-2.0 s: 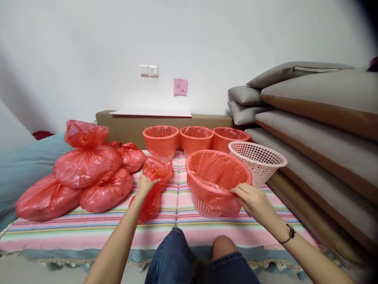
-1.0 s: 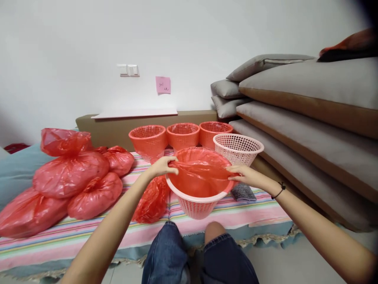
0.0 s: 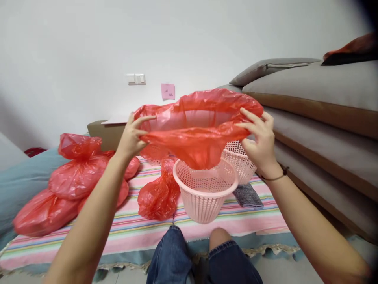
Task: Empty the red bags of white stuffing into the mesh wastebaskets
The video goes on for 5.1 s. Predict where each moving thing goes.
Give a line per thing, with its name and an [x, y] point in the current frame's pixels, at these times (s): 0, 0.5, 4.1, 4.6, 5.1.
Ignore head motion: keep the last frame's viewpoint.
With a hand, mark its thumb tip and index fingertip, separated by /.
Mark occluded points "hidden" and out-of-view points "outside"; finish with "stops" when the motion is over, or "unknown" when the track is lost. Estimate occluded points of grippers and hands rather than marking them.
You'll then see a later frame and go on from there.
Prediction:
crumpled red plastic bag: [158, 196] hidden hidden [150, 187] [124, 246]
red plastic liner bag: [198, 129] [145, 203] hidden hidden [135, 218]
left hand: [151, 138]/[150, 140] [48, 274]/[54, 259] unknown
right hand: [244, 133]/[234, 129] [199, 251]/[192, 252] unknown

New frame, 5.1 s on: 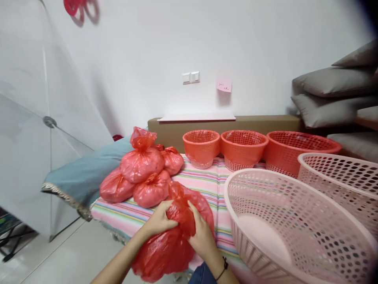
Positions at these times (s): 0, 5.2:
pink mesh wastebasket: [201, 149] [185, 235]
red plastic liner bag: [201, 144] [181, 185]
left hand: [177, 219]/[177, 211] [149, 158]/[150, 164]
right hand: [188, 230]/[188, 202] [199, 254]/[183, 236]

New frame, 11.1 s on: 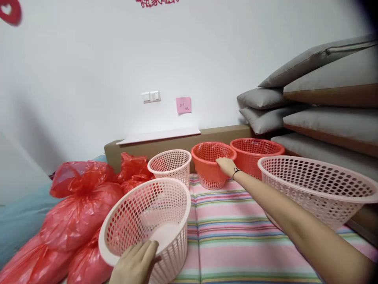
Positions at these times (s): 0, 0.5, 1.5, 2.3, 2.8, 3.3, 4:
pink mesh wastebasket: [150, 236] [153, 227] [151, 246] [143, 264] stops
pink mesh wastebasket: [213, 166] [253, 249] outside outside stops
red plastic liner bag: [213, 160] [249, 225] outside [312, 278] [285, 255] [330, 275] [305, 272]
right hand: [220, 163]/[218, 164] [281, 218]/[271, 223] outside outside [322, 271]/outside outside outside

